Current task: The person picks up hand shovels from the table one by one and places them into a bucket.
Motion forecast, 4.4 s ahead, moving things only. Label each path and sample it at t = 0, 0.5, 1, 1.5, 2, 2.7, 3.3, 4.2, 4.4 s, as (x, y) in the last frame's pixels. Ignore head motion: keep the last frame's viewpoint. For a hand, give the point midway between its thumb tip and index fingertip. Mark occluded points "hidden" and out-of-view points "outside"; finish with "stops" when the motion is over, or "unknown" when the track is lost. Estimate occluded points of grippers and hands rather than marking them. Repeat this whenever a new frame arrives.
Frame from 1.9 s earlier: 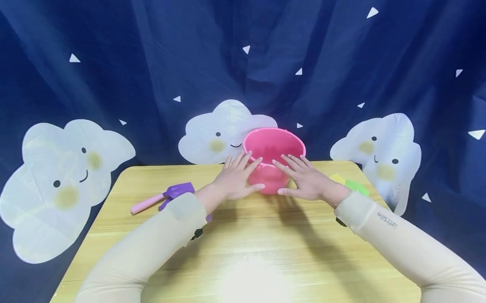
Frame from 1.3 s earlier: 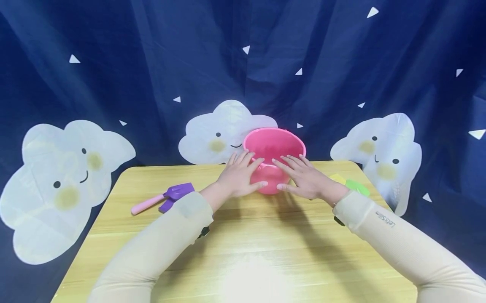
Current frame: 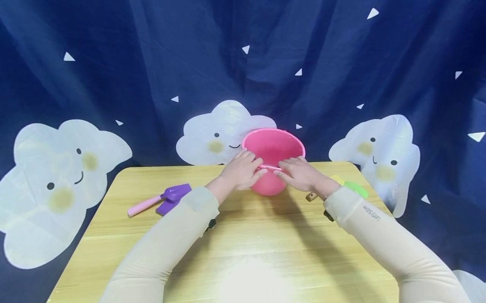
pink plastic bucket: (271, 162) (272, 161) (271, 162) (270, 162) (271, 162) (269, 165) (266, 167) (262, 170) (261, 171)
left hand: (261, 169) (262, 167) (261, 168) (260, 168) (260, 168) (257, 171) (254, 174) (251, 179) (250, 180)
right hand: (277, 174) (276, 174) (276, 174) (276, 174) (276, 175) (275, 177) (271, 181) (269, 185) (268, 186)

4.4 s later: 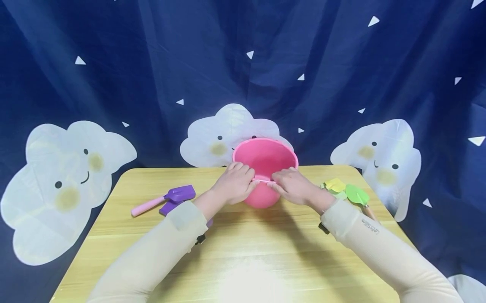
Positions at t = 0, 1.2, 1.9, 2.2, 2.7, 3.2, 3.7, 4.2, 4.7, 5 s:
pink plastic bucket: (264, 173) (261, 177) (257, 181) (255, 183) (252, 184) (251, 186) stops
left hand: (253, 181) (250, 188) (246, 194) (245, 195) (242, 198) (241, 201) stops
right hand: (271, 187) (269, 194) (265, 199) (263, 201) (261, 203) stops

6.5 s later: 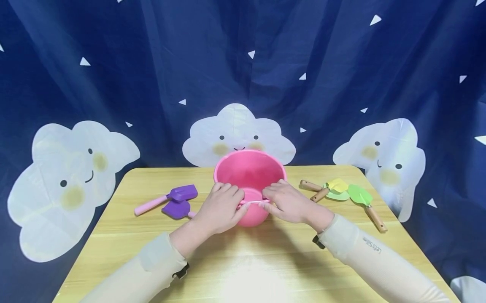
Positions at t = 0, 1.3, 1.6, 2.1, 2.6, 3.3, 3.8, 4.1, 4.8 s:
left hand: (243, 204) (220, 185) (212, 188) (207, 190) (205, 198) (209, 211) (210, 216) (211, 219) (210, 224)

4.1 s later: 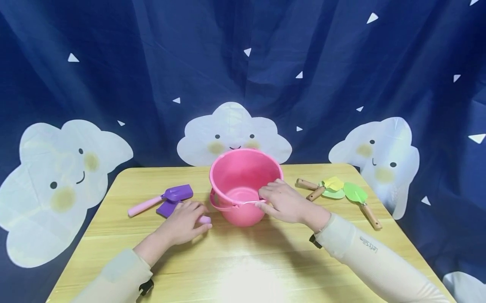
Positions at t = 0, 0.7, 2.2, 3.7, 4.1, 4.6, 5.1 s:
purple pointed shovel with lilac handle: (184, 213) (184, 214) (184, 215) (203, 214) (202, 211) (199, 207) (191, 207)
left hand: (207, 220) (206, 225) (204, 224) (206, 216) (205, 214) (201, 210) (199, 208)

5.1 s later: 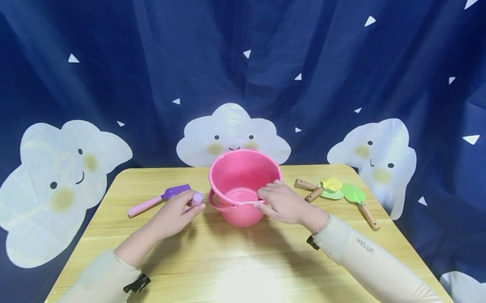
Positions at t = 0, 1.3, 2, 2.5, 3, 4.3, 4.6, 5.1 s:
purple pointed shovel with lilac handle: (195, 203) (196, 207) (197, 200) (198, 195) (193, 188) (199, 172) (199, 168) (201, 163)
left hand: (198, 208) (199, 201) (196, 190) (197, 182) (192, 172) (196, 152) (197, 148) (197, 141)

